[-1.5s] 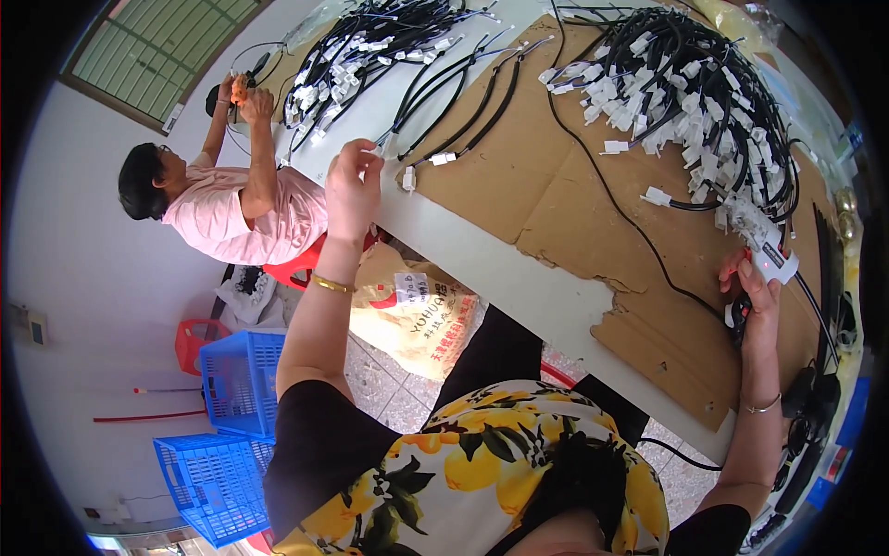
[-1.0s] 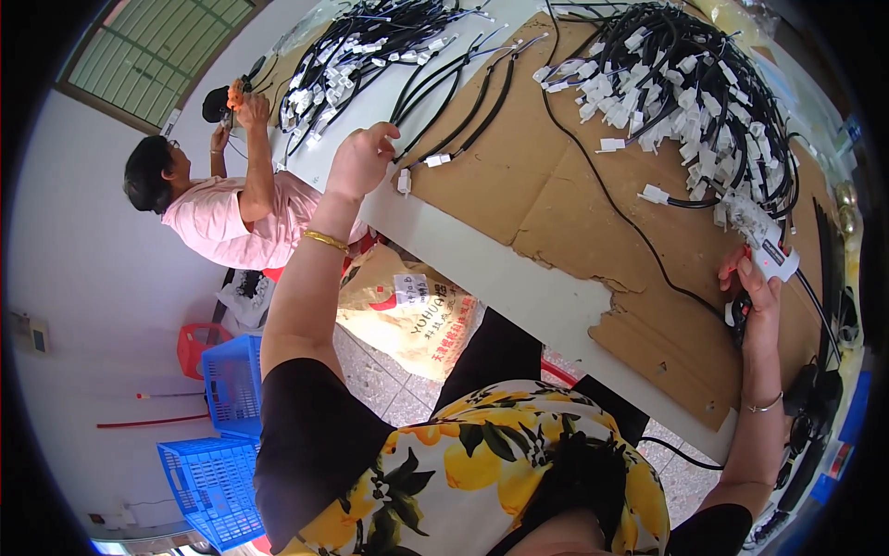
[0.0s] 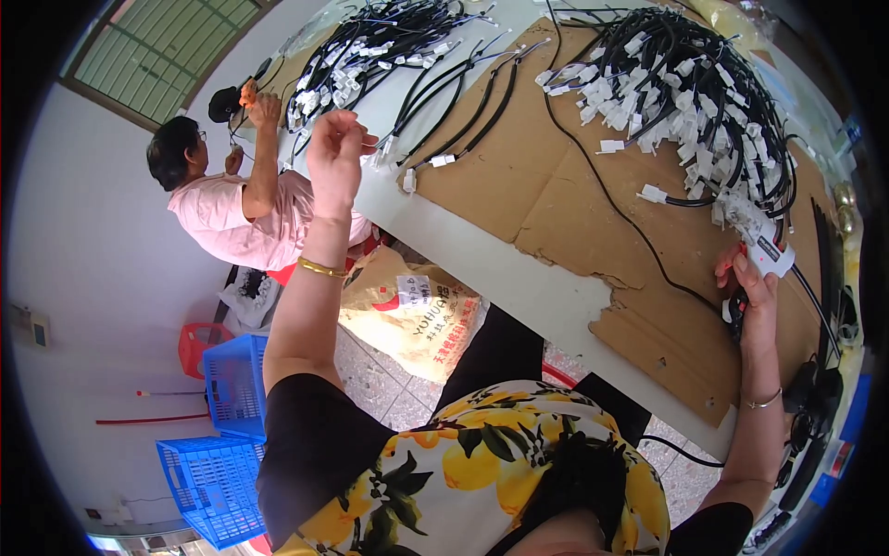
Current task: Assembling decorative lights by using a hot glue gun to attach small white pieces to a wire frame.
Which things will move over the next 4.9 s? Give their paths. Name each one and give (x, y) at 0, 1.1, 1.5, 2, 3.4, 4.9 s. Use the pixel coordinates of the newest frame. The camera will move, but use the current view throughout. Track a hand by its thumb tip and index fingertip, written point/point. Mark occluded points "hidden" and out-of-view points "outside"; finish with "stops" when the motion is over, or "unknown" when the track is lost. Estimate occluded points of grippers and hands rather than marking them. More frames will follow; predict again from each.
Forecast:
white hot glue gun: (763, 245) (761, 245) (767, 249) (774, 255) (784, 261) (748, 251)
black cable with white connector: (689, 203) (689, 203) (688, 194) (668, 76) (697, 102) (715, 129)
left hand: (360, 131)/(356, 120) (573, 273)/(600, 265) (649, 189)/(661, 177) (617, 74)/(636, 78) (653, 146)/(666, 144) (652, 187)/(659, 151)
right hand: (742, 256)/(730, 266) (739, 254)/(729, 253) (748, 254)/(736, 247) (752, 259)/(742, 253) (766, 256)/(746, 261) (722, 269)/(722, 262)

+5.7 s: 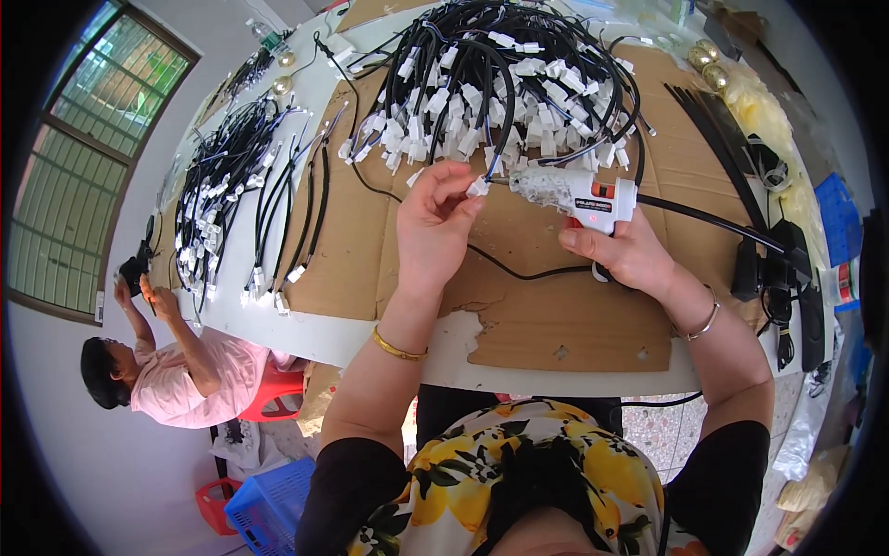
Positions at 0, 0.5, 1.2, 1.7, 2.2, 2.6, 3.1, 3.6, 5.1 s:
left hand: (478, 200)/(468, 171) (480, 202)/(468, 174) (480, 201)/(462, 175) (483, 202)/(460, 177) (482, 202)/(457, 178) (481, 203)/(455, 179) (479, 199)/(452, 179) (477, 201)/(455, 180) (472, 196)/(455, 187)

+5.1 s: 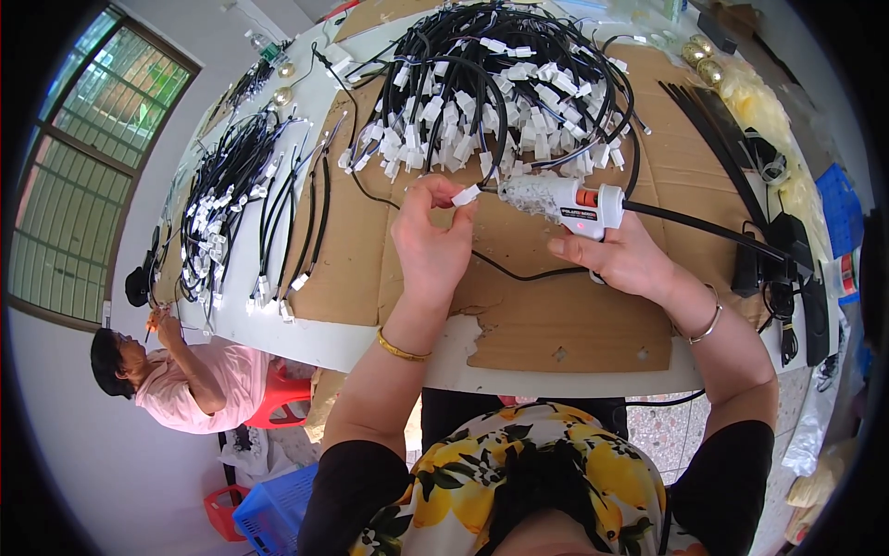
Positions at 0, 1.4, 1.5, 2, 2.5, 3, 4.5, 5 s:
white hot glue gun: (574, 204) (582, 197) (582, 197) (581, 197) (581, 195) (579, 196) (588, 184) (585, 188)
right hand: (557, 245)/(557, 222) (563, 237)/(562, 208) (563, 237)/(562, 208) (562, 241)/(561, 210) (562, 240)/(563, 206) (561, 237)/(560, 209) (570, 227)/(575, 225) (563, 230)/(563, 214)

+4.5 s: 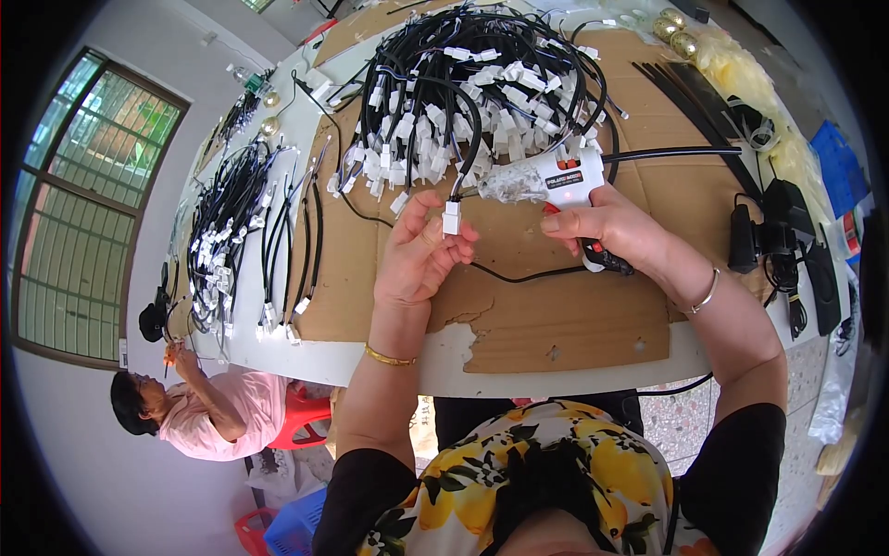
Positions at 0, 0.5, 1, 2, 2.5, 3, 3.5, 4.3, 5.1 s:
right hand: (548, 225)/(555, 223) (541, 229)/(541, 212) (543, 235)/(539, 198) (543, 235)/(545, 213) (543, 237)/(545, 215) (543, 240)/(540, 213) (542, 235)/(535, 192) (546, 229)/(544, 202) (545, 232)/(549, 215)

